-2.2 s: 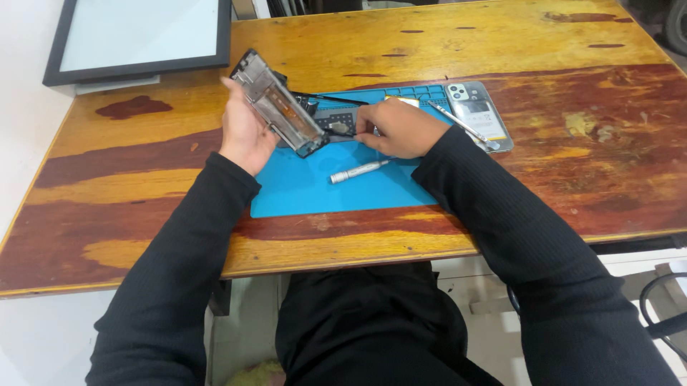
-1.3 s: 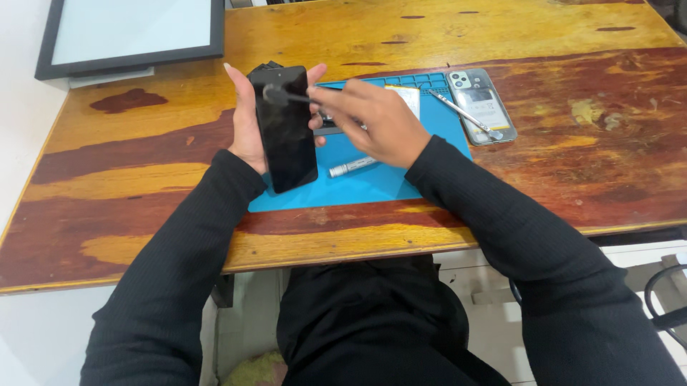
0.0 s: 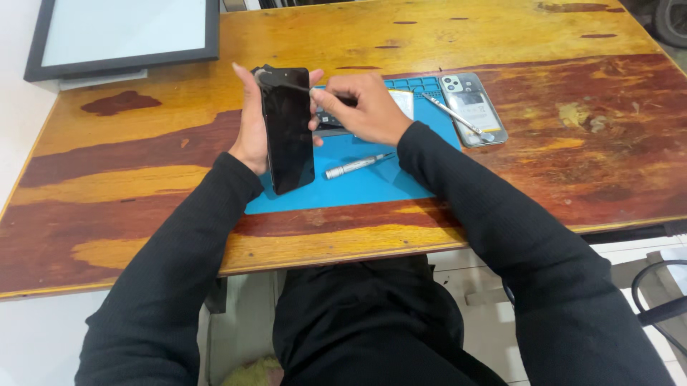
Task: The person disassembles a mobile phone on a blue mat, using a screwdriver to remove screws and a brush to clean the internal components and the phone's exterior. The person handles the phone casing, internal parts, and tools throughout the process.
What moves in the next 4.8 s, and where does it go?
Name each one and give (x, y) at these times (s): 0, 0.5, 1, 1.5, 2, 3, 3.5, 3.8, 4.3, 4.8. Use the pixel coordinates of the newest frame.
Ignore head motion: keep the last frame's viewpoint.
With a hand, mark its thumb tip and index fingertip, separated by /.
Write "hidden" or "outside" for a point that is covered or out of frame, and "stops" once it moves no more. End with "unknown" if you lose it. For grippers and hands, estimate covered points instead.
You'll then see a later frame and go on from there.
black-handled cleaning brush: (306, 90) (337, 84) (306, 94) (319, 93) (342, 83) (315, 105) (312, 112) (325, 118) stops
left hand: (233, 68)/(320, 72) (244, 62)/(316, 75) (235, 67)/(318, 71) (251, 64)/(320, 76) (251, 61)/(322, 76) (252, 63)/(324, 80) (255, 63)/(325, 79) (254, 63)/(322, 80) (250, 66)/(316, 79) (246, 66)/(316, 78)
right hand: (318, 97)/(323, 109) (346, 90)/(358, 100) (315, 98)/(321, 110) (325, 96)/(346, 105) (349, 84)/(370, 95) (320, 111)/(353, 113) (320, 119)/(347, 114) (330, 123)/(363, 123) (328, 123)/(364, 124) (321, 124)/(358, 125)

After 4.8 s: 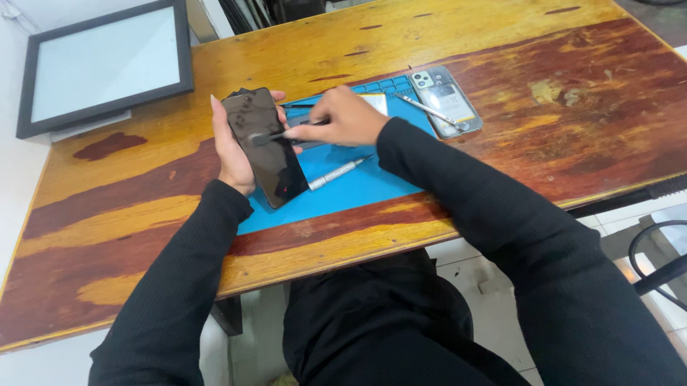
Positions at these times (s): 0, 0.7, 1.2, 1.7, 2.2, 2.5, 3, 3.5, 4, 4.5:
black-handled cleaning brush: (292, 132) (280, 137) (317, 131) (280, 147) (283, 155) (312, 134) (311, 141) (308, 148) (302, 165) (287, 158)
left hand: (208, 95)/(280, 96) (202, 99)/(271, 100) (211, 100)/(284, 98) (206, 96)/(272, 94) (204, 98)/(269, 96) stops
right hand: (292, 138)/(330, 134) (289, 148)/(331, 139) (313, 137)/(344, 122) (285, 151)/(325, 139) (289, 159)/(321, 147) (311, 141)/(348, 134) (308, 148)/(353, 131) (306, 157)/(348, 139) (303, 174)/(345, 151) (290, 166)/(331, 150)

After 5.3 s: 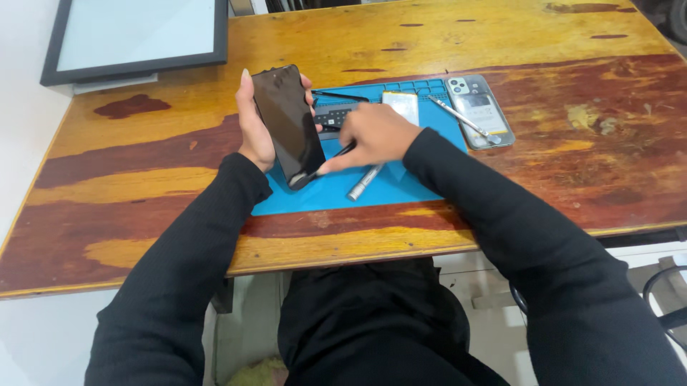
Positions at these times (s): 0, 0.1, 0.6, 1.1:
black phone screen assembly: (288, 125) (288, 124) (291, 126) (308, 154)
black-handled cleaning brush: (326, 165) (324, 168) (329, 164) (371, 104)
left hand: (241, 71)/(304, 84) (240, 72)/(304, 84) (252, 74)/(305, 86) (342, 186)/(340, 127)
right hand: (329, 172)/(369, 150) (327, 174)/(367, 153) (335, 172)/(371, 147) (380, 123)/(403, 113)

